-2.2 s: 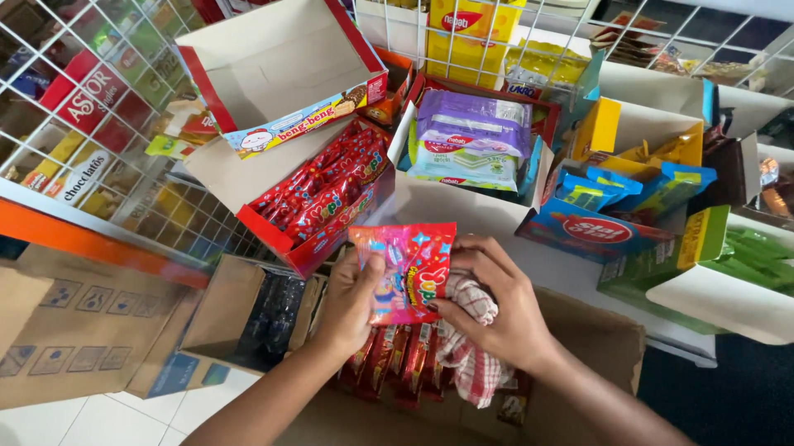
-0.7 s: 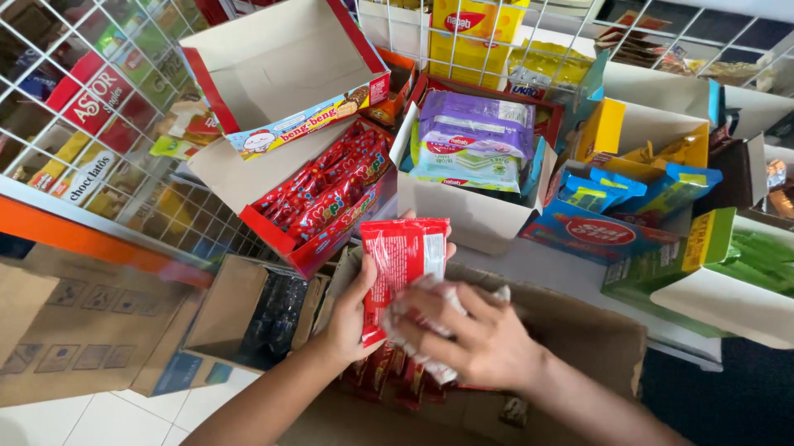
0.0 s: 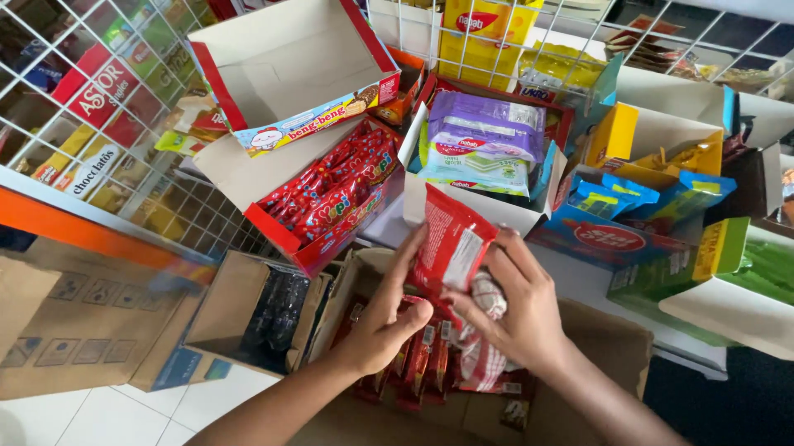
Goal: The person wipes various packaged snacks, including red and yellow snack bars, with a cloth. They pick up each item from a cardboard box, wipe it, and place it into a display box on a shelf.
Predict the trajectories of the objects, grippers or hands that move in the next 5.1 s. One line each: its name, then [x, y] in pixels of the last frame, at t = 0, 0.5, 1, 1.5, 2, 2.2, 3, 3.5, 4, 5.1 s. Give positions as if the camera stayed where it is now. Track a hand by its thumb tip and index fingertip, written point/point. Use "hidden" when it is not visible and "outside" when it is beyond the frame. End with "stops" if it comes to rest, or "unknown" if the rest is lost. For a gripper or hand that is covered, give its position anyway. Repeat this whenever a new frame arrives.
red and pink Yupi candy packet: [447, 254] [436, 291] [415, 263] [412, 268] [360, 221] [324, 211] [341, 206] [322, 220] [334, 213] hidden
red and white checked cloth: [483, 328] [494, 280] [467, 297] [488, 347] [430, 154] [433, 129] [417, 138] [402, 158] [409, 142] [485, 174]
left hand: [421, 301]/[421, 229] [411, 287]/[446, 282] [394, 275]/[421, 252] [387, 279]/[409, 255] [432, 319]/[420, 257] [429, 326]/[421, 263] [422, 328]/[418, 266] [421, 329]/[418, 268] [422, 329]/[419, 268] [385, 261]/[344, 206]
right hand: [451, 291]/[471, 252] [473, 277]/[479, 246] [448, 307]/[438, 276] [447, 312]/[448, 281] [427, 194]/[397, 180] [364, 168]/[360, 164] [363, 176]/[369, 171] [353, 201]/[359, 199] [357, 179]/[359, 175] [394, 181]/[400, 176]

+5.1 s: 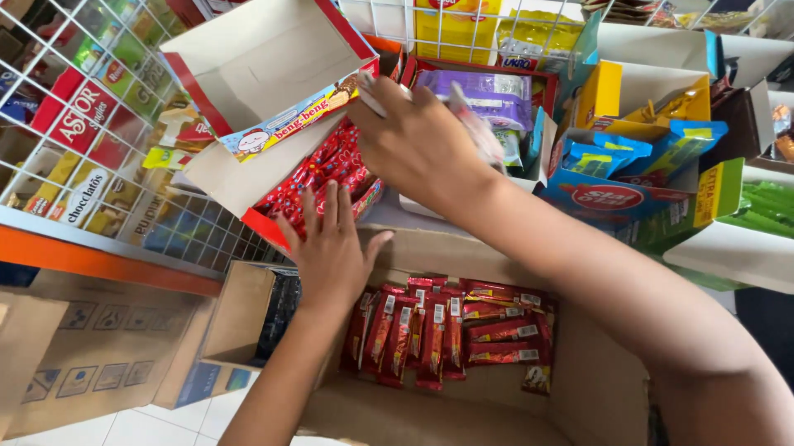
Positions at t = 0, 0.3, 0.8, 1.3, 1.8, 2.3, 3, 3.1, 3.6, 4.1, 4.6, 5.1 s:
red and white checked cloth: [475, 134] [555, 283] [501, 306] [499, 291] [528, 294] [550, 238] [441, 261] [465, 248] [467, 251] [489, 269] [494, 266] [441, 304]
red and white Beng-Beng display box: [269, 72] [269, 72] [269, 72] [269, 72] [278, 76] [295, 134] stops
red and yellow Beng-Beng snack bars: hidden hidden hidden [433, 324] [437, 311] [466, 239] [460, 214] [460, 208] [442, 210] [418, 224] [422, 231] [427, 238]
left hand: [387, 236]/[340, 186] [400, 246]/[380, 201] [431, 266]/[433, 240] [368, 184]/[362, 151] [294, 147]/[284, 131] [407, 215]/[382, 154] [438, 204]/[468, 178] [435, 210]/[461, 191] [420, 199]/[450, 177] [391, 192]/[417, 184] [462, 240]/[482, 219] [404, 208]/[435, 186]
right hand: [386, 151]/[392, 146] [468, 272]/[449, 269] [454, 323]/[420, 315] [442, 307]/[431, 293] [475, 279]/[456, 262] [511, 231]/[506, 205] [459, 283]/[442, 247] [468, 275]/[456, 242] [465, 271]/[450, 241] [466, 295]/[467, 262] [467, 277]/[480, 245] [451, 332]/[427, 298]

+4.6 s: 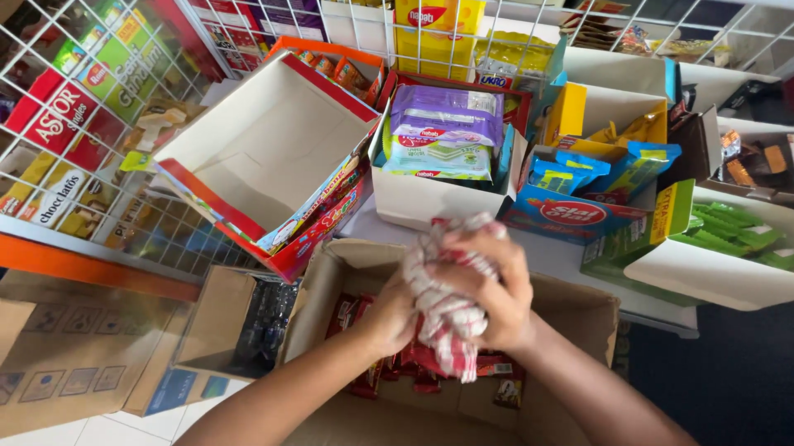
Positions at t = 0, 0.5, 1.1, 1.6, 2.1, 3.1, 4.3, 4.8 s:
red and white checked cloth: [447, 295] [400, 330] [401, 348] [413, 322] [433, 303] [443, 311] [443, 360] [437, 370]
red and yellow Beng-Beng snack bars: [386, 254] [390, 261] [385, 264] [383, 275] [299, 188] [305, 150] [304, 125] [310, 128]
left hand: [425, 264]/[447, 242] [367, 231]/[400, 209] [361, 222]/[393, 197] [362, 233]/[386, 236] [264, 129]/[279, 127] [328, 163]/[293, 127] [321, 161]/[312, 137] [336, 162]/[314, 129]
right hand: [422, 305]/[432, 275] [410, 358]/[384, 325] [413, 367]/[384, 353] [431, 347]/[393, 315] [445, 329]/[411, 286] [456, 337]/[422, 297] [448, 375]/[409, 347] [447, 388]/[405, 357]

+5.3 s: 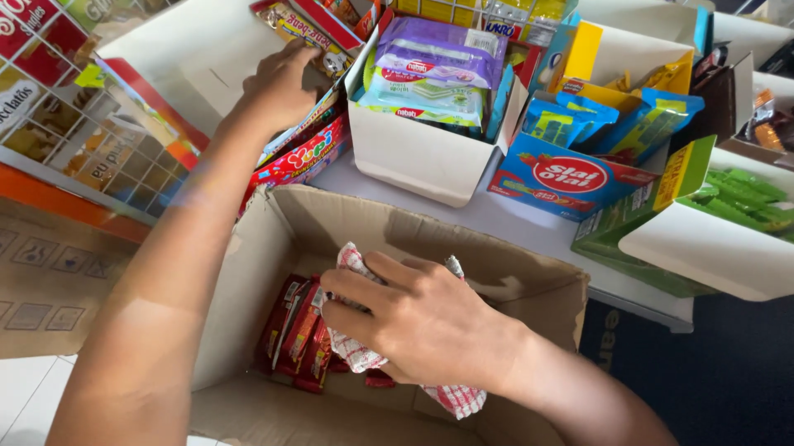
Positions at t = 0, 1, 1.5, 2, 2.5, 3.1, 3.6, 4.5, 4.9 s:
red and white checked cloth: [372, 325] [486, 327] [479, 351] [469, 342] [459, 292] [443, 196] [419, 203] [419, 214] [428, 212]
red and yellow Beng-Beng snack bars: hidden hidden hidden hidden [396, 344] [368, 184] [394, 179] [394, 181] [390, 172]
left hand: [314, 93]/[312, 50] [424, 221]/[459, 191] [413, 233]/[437, 213] [412, 231]/[432, 218] [424, 243]/[442, 231] [364, 165]/[384, 144] [383, 194]/[400, 135] [375, 178]/[403, 136] [364, 156]/[382, 117]
right hand: [377, 341]/[336, 309] [420, 284]/[411, 270] [440, 349]/[446, 322] [418, 316]/[402, 305] [399, 313]/[376, 293] [431, 223]/[402, 180] [420, 202]/[429, 166] [405, 224]/[404, 192] [412, 211]/[411, 179]

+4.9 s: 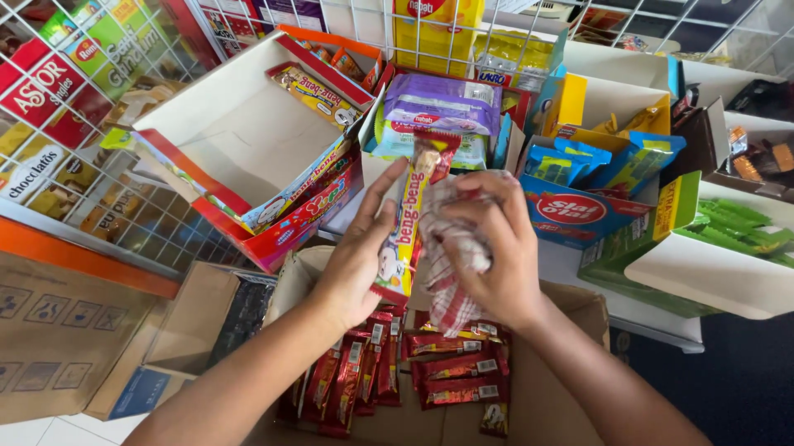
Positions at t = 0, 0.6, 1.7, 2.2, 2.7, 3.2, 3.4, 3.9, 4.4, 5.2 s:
red and white checked cloth: [454, 254] [466, 242] [473, 247] [469, 248] [442, 285] [418, 305] [477, 247] [448, 287] [457, 287] [474, 252]
red and yellow Beng-Beng snack bars: [412, 217] [417, 249] [423, 236] [422, 232] [430, 250] [413, 226] [420, 251] [419, 247] [430, 266] [420, 249]
left hand: [389, 204]/[402, 166] [415, 226]/[442, 214] [415, 220]/[435, 194] [405, 216]/[429, 197] [407, 223]/[437, 202] [390, 214]/[417, 196] [401, 221]/[431, 205] [405, 221]/[423, 197] [427, 243]/[450, 215] [402, 224]/[427, 201]
right hand: [437, 253]/[437, 225] [448, 247]/[458, 218] [450, 249]/[457, 217] [450, 260]/[449, 229] [430, 299]/[430, 274] [424, 323]/[411, 298] [458, 253]/[464, 225] [429, 303]/[426, 282] [431, 298]/[440, 269] [452, 262]/[456, 230]

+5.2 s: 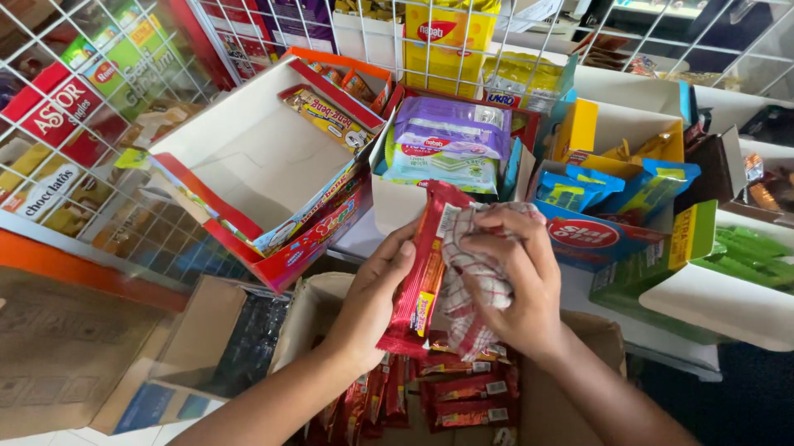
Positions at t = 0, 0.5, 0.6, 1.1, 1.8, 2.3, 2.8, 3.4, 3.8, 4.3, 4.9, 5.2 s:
red and white checked cloth: [478, 273] [461, 295] [458, 300] [438, 312] [451, 311] [441, 319] [445, 311] [432, 322] [431, 322] [500, 381] [487, 346] [490, 350]
red and yellow Beng-Beng snack bars: [424, 269] [418, 267] [418, 267] [416, 271] [296, 156] [289, 139] [301, 136] [301, 139] [309, 145] stops
left hand: [407, 244]/[431, 221] [394, 244]/[422, 233] [394, 244]/[425, 242] [394, 253]/[423, 238] [281, 111]/[281, 100] [277, 104]/[260, 95] [297, 169]/[283, 136] [309, 161]/[291, 115] [306, 155]/[291, 98] [442, 280]/[469, 262] [426, 330]/[448, 319] [438, 340]/[450, 328]
right hand: [456, 282]/[460, 252] [442, 308]/[437, 273] [442, 311]/[435, 276] [436, 334]/[419, 299] [445, 342]/[433, 299] [457, 357]/[424, 313] [447, 360]/[428, 308] [454, 362]/[415, 317] [451, 356]/[415, 314] [450, 361]/[421, 343] [434, 368]/[421, 352] [417, 357]/[410, 347]

